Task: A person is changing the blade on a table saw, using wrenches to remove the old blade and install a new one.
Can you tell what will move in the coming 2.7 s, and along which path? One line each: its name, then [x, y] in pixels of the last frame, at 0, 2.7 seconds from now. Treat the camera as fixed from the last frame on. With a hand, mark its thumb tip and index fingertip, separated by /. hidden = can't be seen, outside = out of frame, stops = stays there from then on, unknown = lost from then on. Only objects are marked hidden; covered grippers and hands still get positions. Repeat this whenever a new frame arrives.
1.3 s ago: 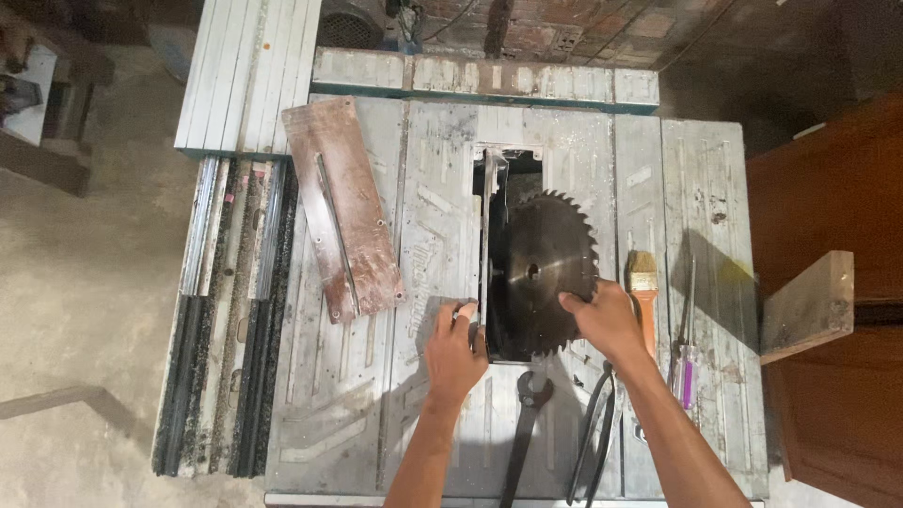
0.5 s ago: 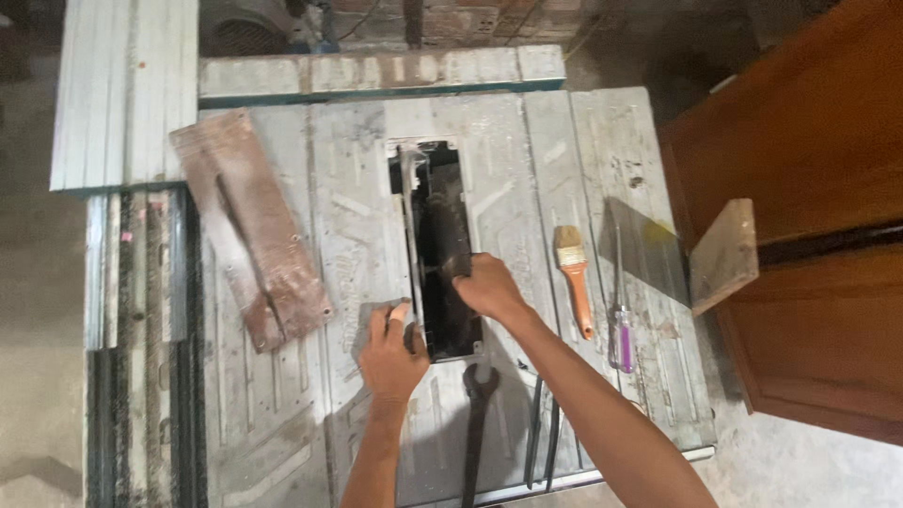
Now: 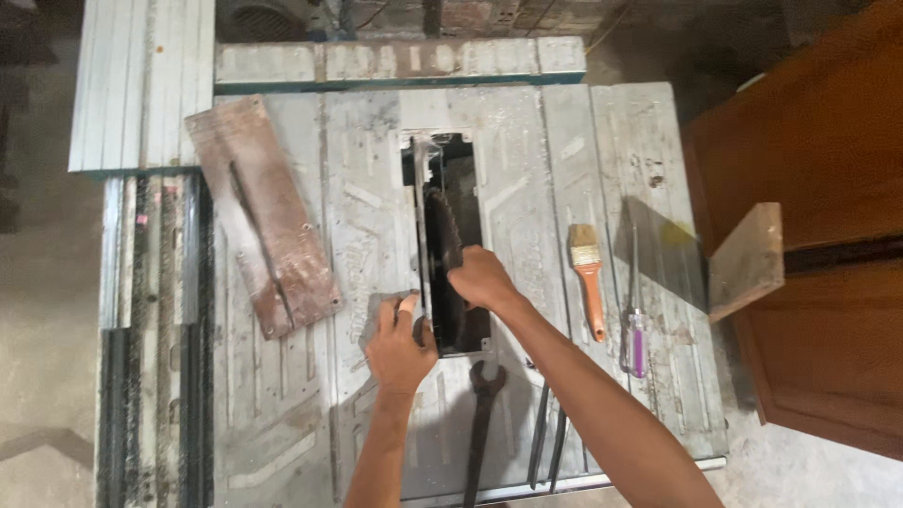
circular saw blade: [443, 261] [403, 249]
left hand: [427, 323]/[415, 295] [397, 321]/[364, 321]

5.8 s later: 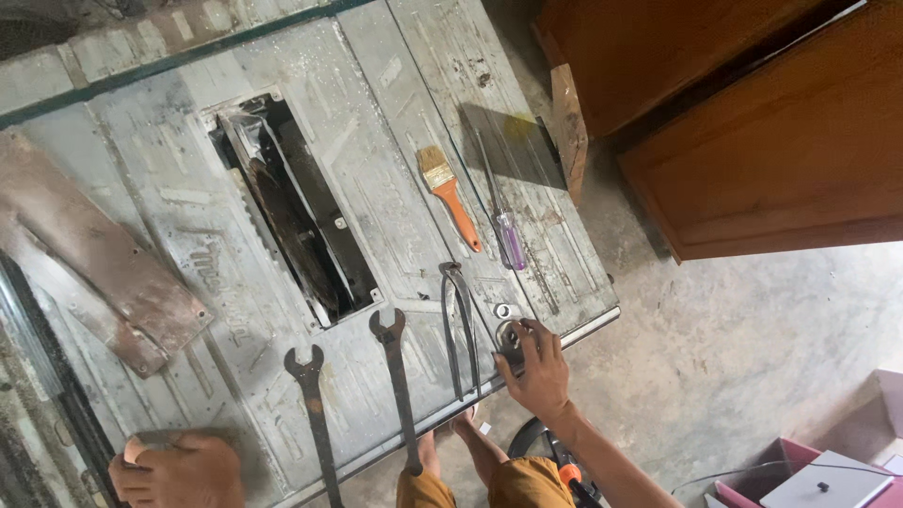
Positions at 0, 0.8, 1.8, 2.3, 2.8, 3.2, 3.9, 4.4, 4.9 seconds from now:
round metal flange washer: [512, 337] [518, 325] [542, 329] [384, 275] [308, 203] hidden hidden hidden hidden
left hand: [173, 437]/[128, 446] [166, 438]/[125, 455] [442, 419]/[440, 451] [165, 442]/[133, 441] [166, 439]/[122, 440] [154, 434]/[120, 440] [155, 436]/[119, 440] [155, 441]/[121, 439] [170, 435]/[121, 438]
right hand: [497, 354]/[514, 324] [541, 326]/[513, 312] [556, 352]/[553, 337] [394, 268]/[374, 262] [302, 183]/[291, 186] [314, 211]/[315, 212] [308, 230]/[321, 231] [347, 253]/[342, 243] [342, 252]/[345, 234]

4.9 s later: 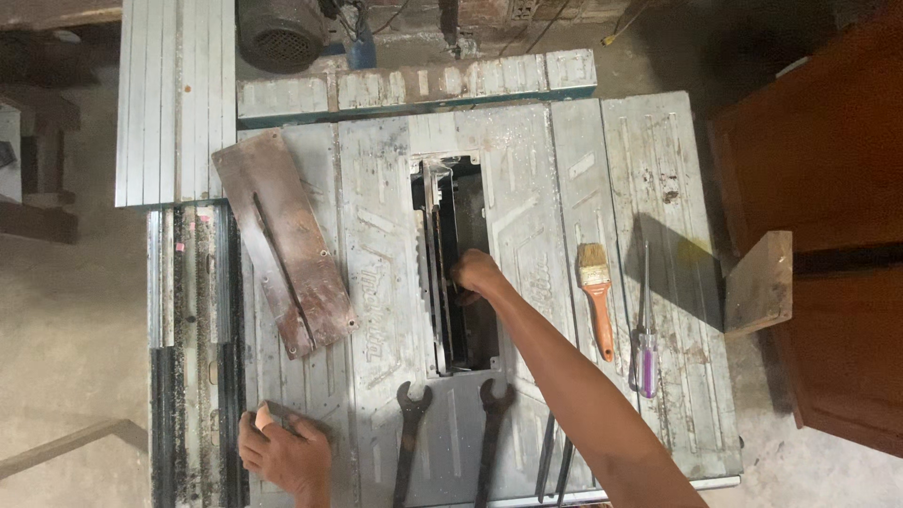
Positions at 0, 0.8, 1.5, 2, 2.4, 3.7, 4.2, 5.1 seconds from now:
left hand: [293, 418]/[262, 406] [290, 418]/[260, 408] [278, 416]/[259, 406] [280, 419]/[259, 413] [278, 424]/[250, 413] [360, 362]/[345, 350] stops
right hand: [462, 295]/[472, 281] [456, 282]/[459, 282] [451, 286]/[459, 279] [451, 292]/[451, 285] [465, 259]/[461, 262] [464, 300]/[469, 286] [453, 288]/[457, 283] [450, 310]/[454, 291]

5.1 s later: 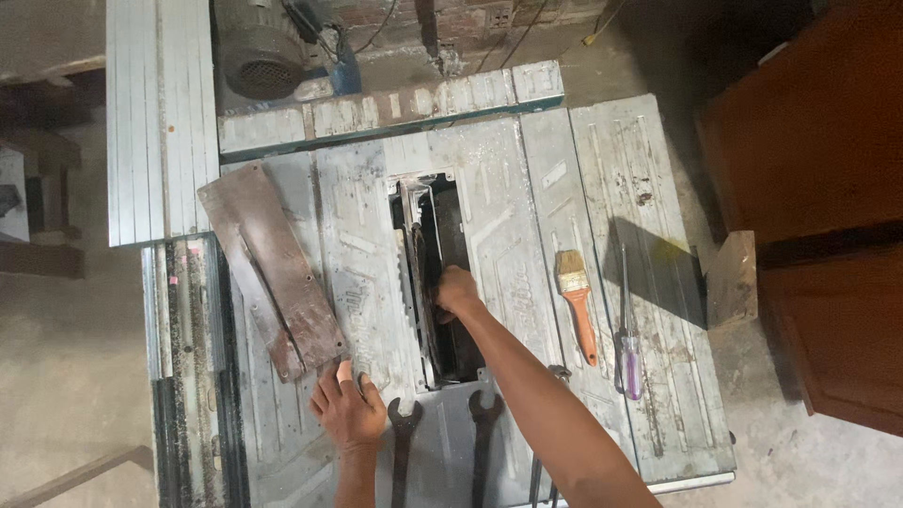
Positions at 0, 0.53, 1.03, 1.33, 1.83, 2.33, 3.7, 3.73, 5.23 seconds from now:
left hand: [365, 376]/[347, 363] [365, 376]/[346, 361] [365, 376]/[346, 361] [375, 386]/[361, 372] [407, 359]/[401, 338] [410, 359]/[401, 336] [409, 358]/[397, 351] [410, 358]/[397, 355] [405, 355]/[399, 336]
right hand: [449, 320]/[452, 301] [444, 292]/[450, 289] [444, 304]/[446, 300] [447, 307]/[451, 289] [444, 289]/[448, 297] [444, 283]/[448, 290] [450, 278]/[454, 290] [450, 277]/[453, 290] [455, 281]/[460, 284]

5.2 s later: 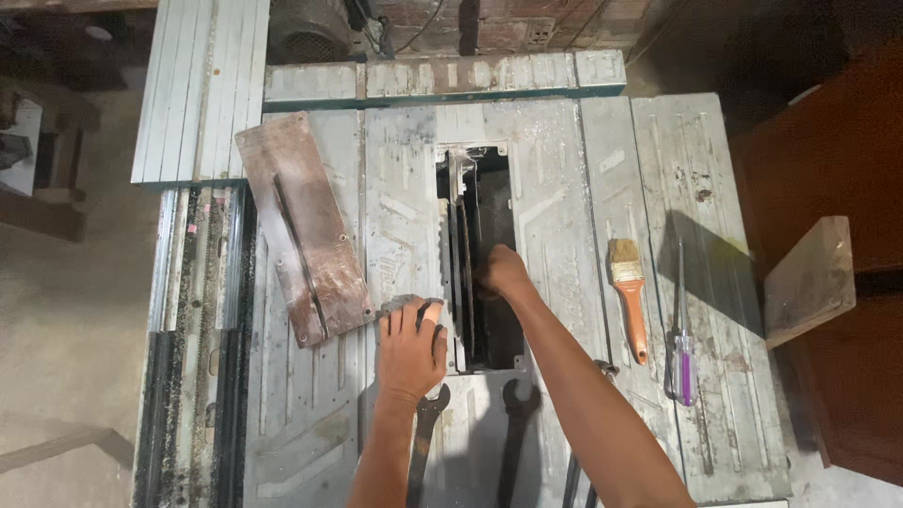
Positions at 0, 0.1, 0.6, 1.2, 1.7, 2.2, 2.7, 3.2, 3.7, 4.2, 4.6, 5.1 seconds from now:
left hand: [442, 327]/[436, 306] [442, 325]/[436, 308] [438, 328]/[437, 308] [440, 329]/[437, 306] [439, 334]/[437, 305] [437, 334]/[437, 309] [436, 328]/[435, 307] [435, 325]/[436, 310] [436, 324]/[428, 328] [436, 326]/[427, 340] stops
right hand: [485, 271]/[489, 276] [482, 270]/[486, 275] [480, 272]/[482, 280] [475, 277]/[480, 282] [476, 289]/[476, 298] [483, 294]/[486, 293] [477, 260]/[478, 266] [495, 284]/[500, 283] [490, 281]/[493, 281] [493, 292]/[485, 269] [489, 304]/[487, 277] [486, 304]/[490, 278]

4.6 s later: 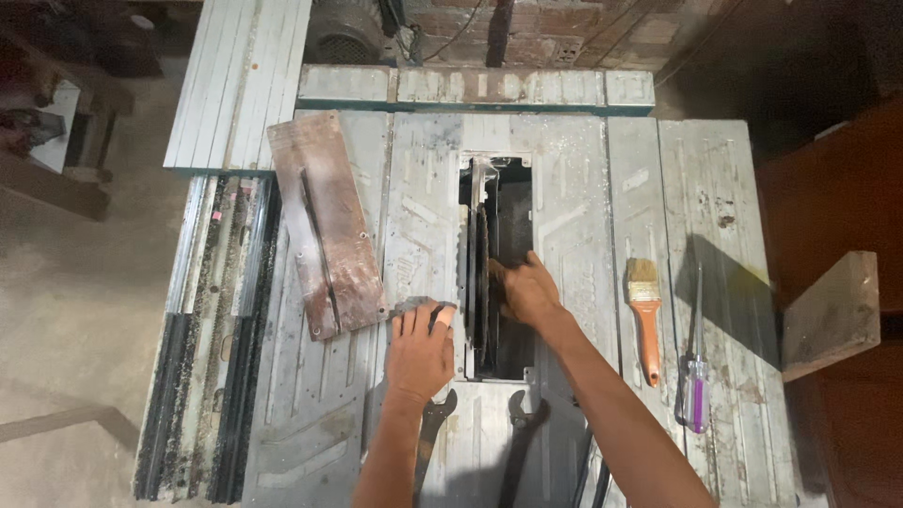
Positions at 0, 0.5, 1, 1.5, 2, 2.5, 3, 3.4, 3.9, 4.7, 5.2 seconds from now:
left hand: [452, 329]/[441, 341] [452, 330]/[442, 338] [451, 329]/[441, 340] [451, 330]/[447, 324] [450, 327]/[441, 337] [450, 327]/[440, 340] [450, 330]/[442, 338] [450, 328]/[440, 338] [450, 328]/[450, 311] [453, 329]/[444, 332] [457, 336]/[450, 320]
right hand: [502, 311]/[503, 284] [500, 311]/[506, 286] [501, 308]/[506, 286] [501, 307]/[507, 285] [503, 309]/[509, 287] [505, 305]/[509, 290] [504, 306]/[508, 283] [516, 305]/[521, 297] [507, 286]/[505, 274] [513, 306]/[506, 274] [507, 308]/[502, 267]

